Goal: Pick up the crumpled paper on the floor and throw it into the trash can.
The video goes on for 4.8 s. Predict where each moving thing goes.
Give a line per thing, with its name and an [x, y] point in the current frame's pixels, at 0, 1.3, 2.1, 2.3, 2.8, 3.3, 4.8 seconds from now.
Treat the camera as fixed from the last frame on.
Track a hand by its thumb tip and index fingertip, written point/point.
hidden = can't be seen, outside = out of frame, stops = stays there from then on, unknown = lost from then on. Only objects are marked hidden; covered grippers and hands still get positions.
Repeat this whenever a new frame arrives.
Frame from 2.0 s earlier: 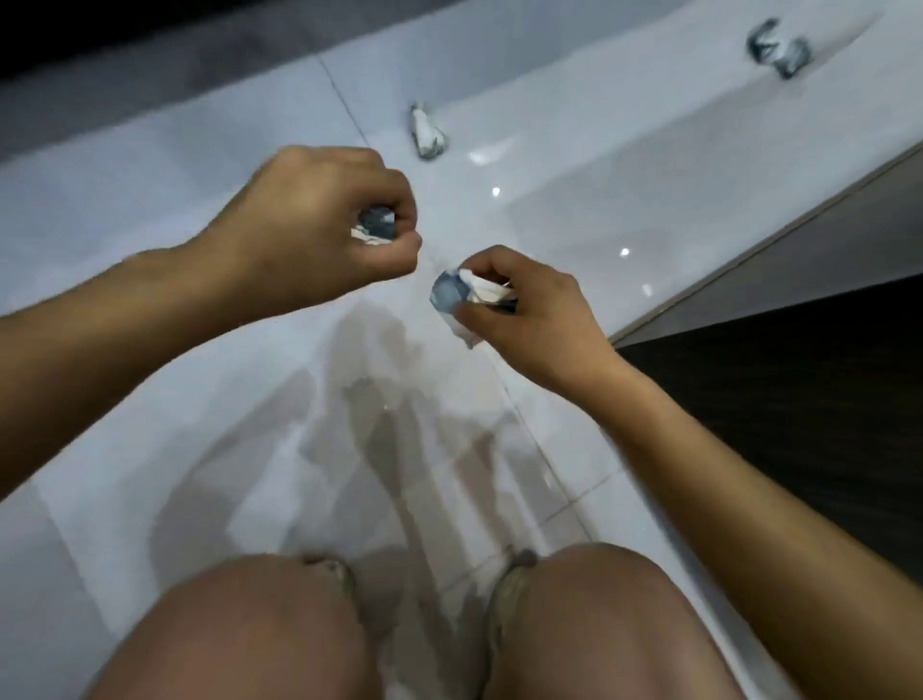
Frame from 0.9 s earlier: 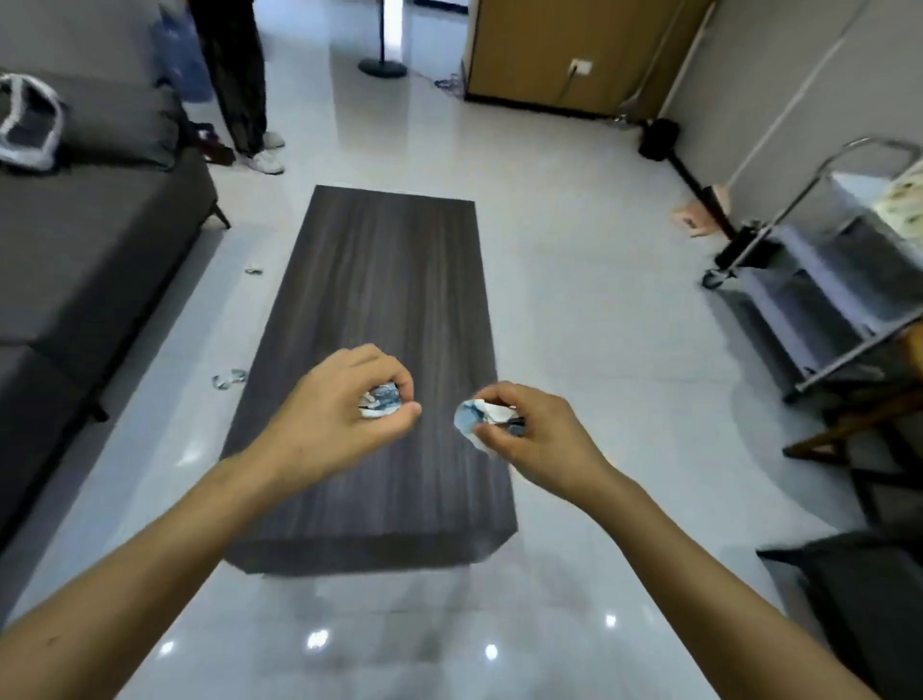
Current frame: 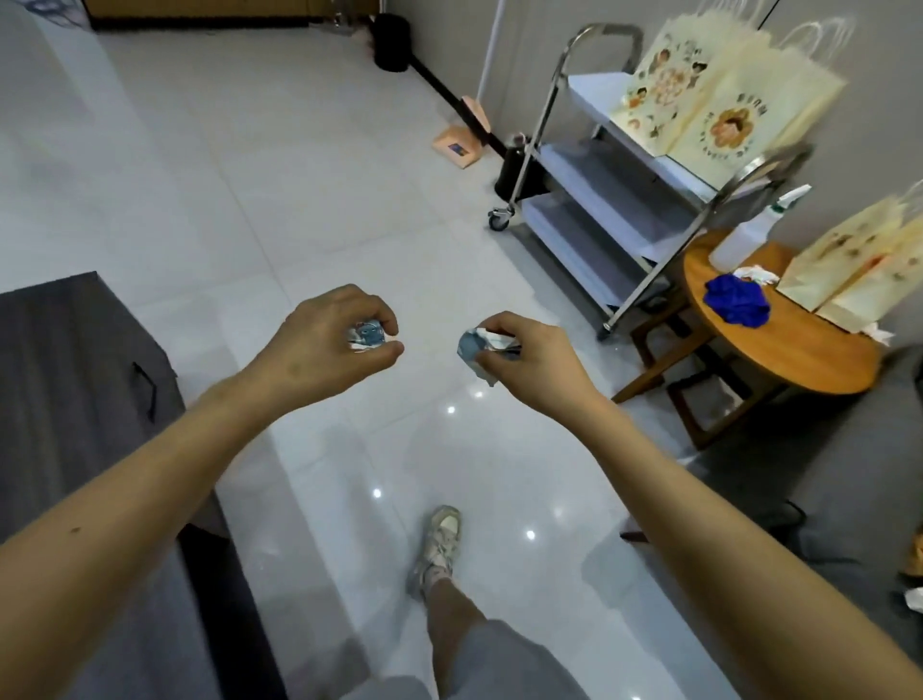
crumpled blue-and-white paper: [368, 335] outside outside [535, 22] [538, 86] [537, 89] hidden
crumpled blue-and-white paper: [483, 346] [506, 12] [543, 23] [549, 47] [543, 91] [543, 94] hidden
left hand: [406, 346]/[398, 338] outside outside [536, 26]/[540, 25] [536, 88]/[543, 87] [539, 90]/[548, 90] outside
right hand: [480, 349]/[473, 343] [504, 9]/[506, 11] [542, 20]/[545, 25] [547, 44]/[551, 49] [542, 88]/[544, 92] [542, 91]/[544, 96] [539, 2]/[547, 8]

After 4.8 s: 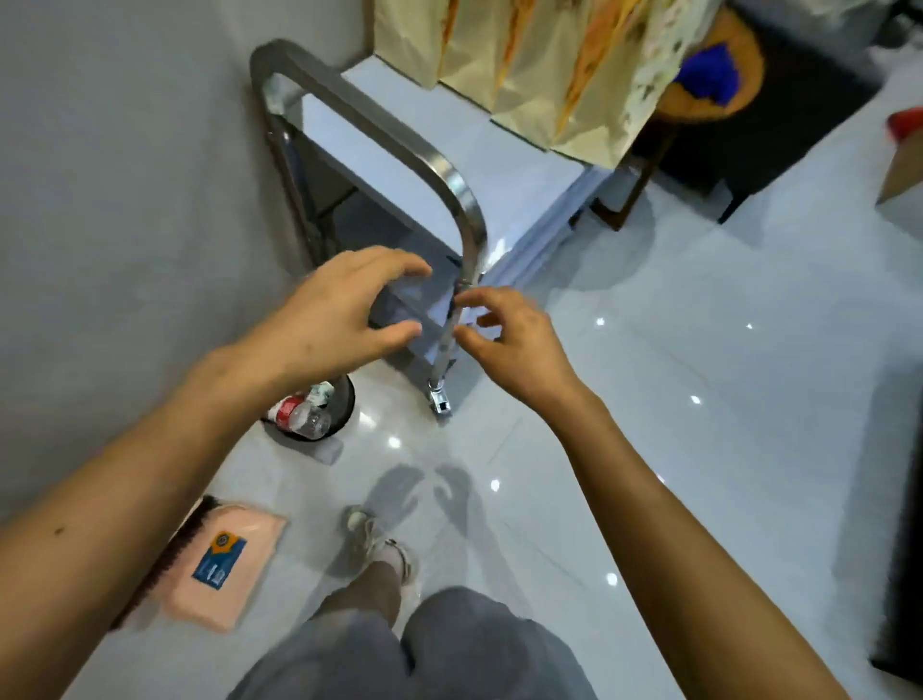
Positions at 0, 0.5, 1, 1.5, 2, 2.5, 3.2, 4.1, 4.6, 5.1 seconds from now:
left hand: [425, 331]/[428, 273] outside outside outside outside outside outside outside outside outside
right hand: [452, 326]/[451, 298] outside outside outside outside outside outside outside outside outside

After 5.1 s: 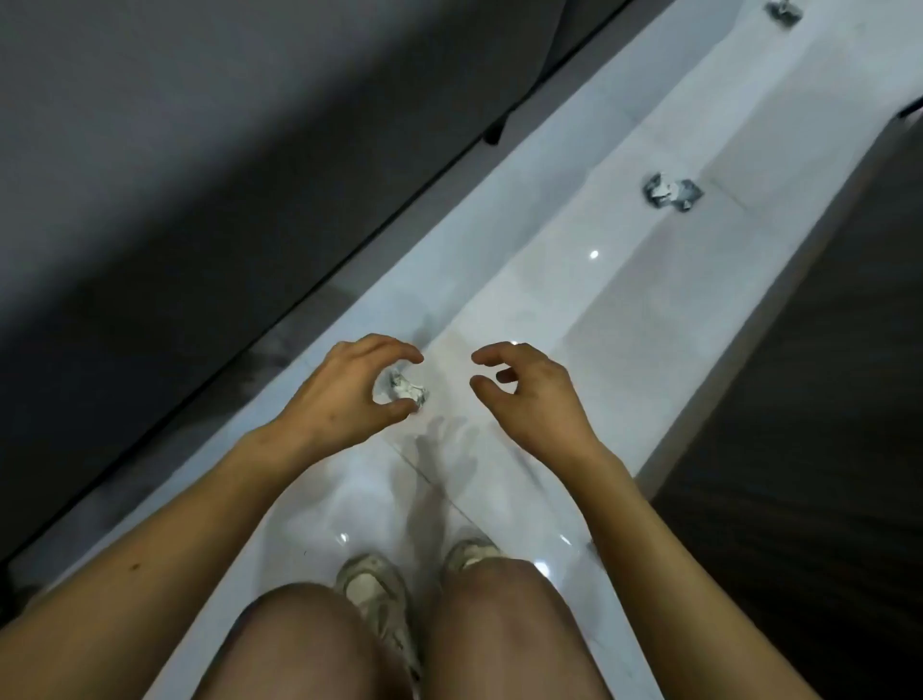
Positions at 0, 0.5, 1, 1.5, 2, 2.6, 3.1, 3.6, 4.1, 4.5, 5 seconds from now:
crumpled white paper with green edge: [408, 388] [416, 404] [483, 312] [650, 127] [670, 125] [691, 107] outside hidden hidden hidden hidden
crumpled white-and-blue paper scrap: [660, 191] [660, 191] [660, 191] [660, 191] [660, 191] [697, 160] outside hidden hidden hidden hidden
left hand: [421, 407]/[424, 361] [414, 415]/[430, 391] [479, 317]/[485, 308] [649, 128]/[653, 123] [665, 124]/[669, 122] [686, 109]/[691, 104] outside unknown
right hand: [471, 375]/[466, 355] [458, 362]/[455, 351] [525, 302]/[523, 291] [678, 166]/[685, 144] [661, 177]/[675, 161] [689, 154]/[694, 152] outside unknown

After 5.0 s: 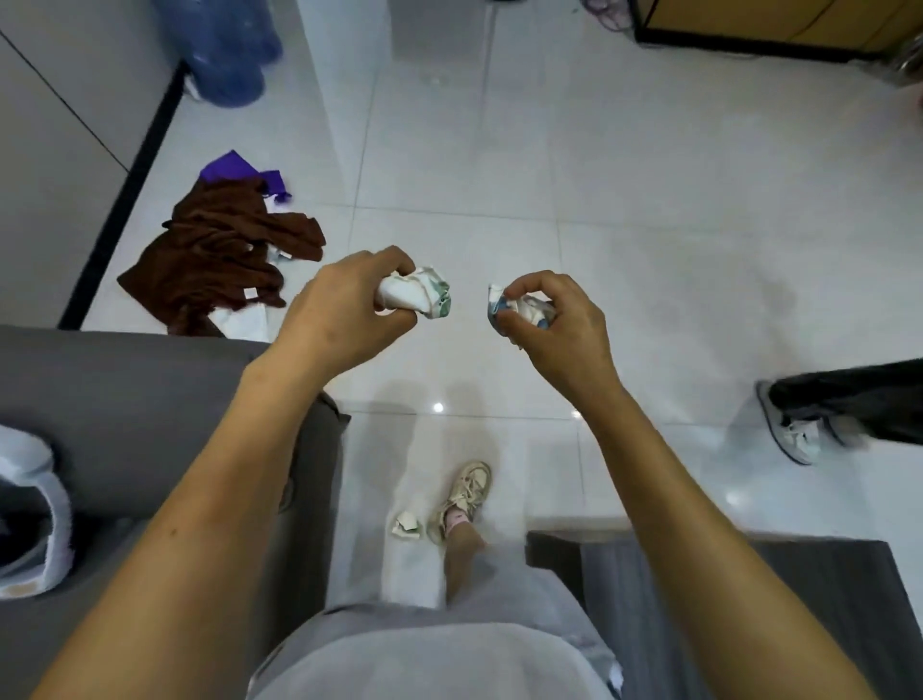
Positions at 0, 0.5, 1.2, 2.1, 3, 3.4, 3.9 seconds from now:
crumpled white paper with green edge: [415, 293] [636, 49] outside outside outside outside outside
crumpled white-and-blue paper scrap: [519, 309] [708, 76] outside outside outside outside hidden
left hand: [411, 311]/[412, 281] [630, 59]/[633, 44] outside outside outside outside outside
right hand: [494, 305]/[505, 296] [688, 78]/[704, 58] outside outside outside outside outside

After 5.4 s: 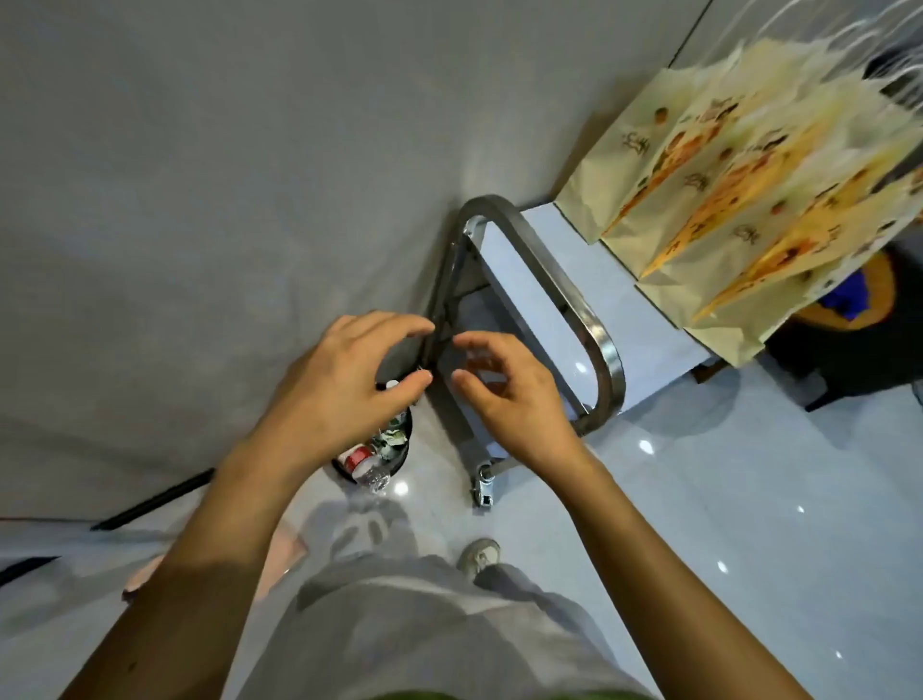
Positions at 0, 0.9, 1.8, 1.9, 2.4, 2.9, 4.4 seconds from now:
left hand: [431, 374]/[436, 325] outside unknown
right hand: [452, 370]/[447, 336] outside unknown

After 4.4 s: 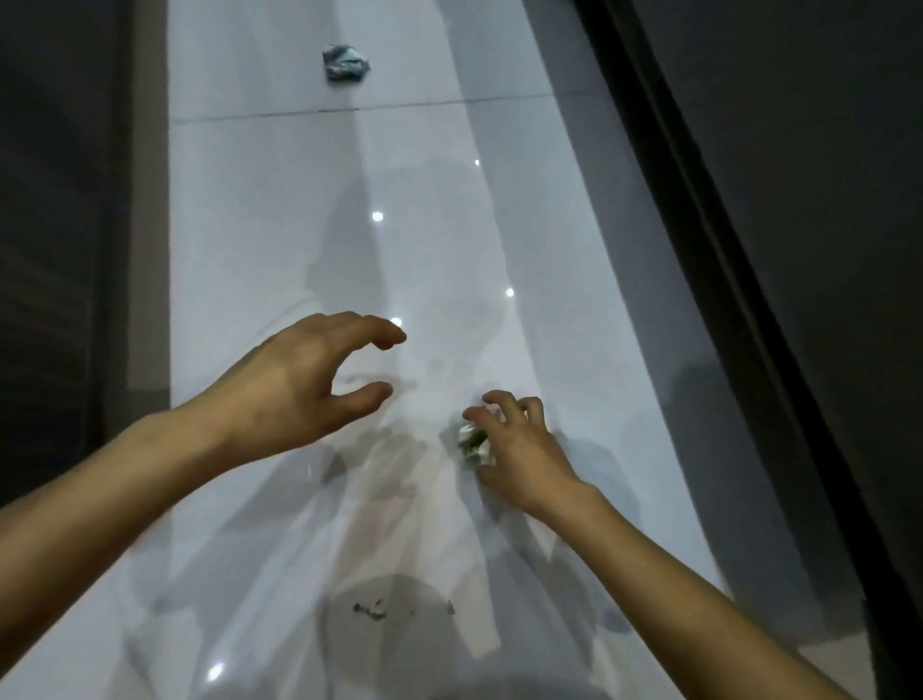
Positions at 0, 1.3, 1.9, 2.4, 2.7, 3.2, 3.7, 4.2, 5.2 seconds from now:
crumpled light blue paper scrap: [345, 63] [345, 63] [348, 59] outside hidden hidden hidden hidden hidden
crumpled green-and-white paper scrap: [475, 443] [389, 7] [399, 18] outside outside hidden hidden hidden hidden
left hand: [400, 386]/[413, 334] outside [360, 81]/[367, 71] outside unknown
right hand: [482, 458]/[464, 404] [371, 2]/outside [383, 16]/outside outside unknown

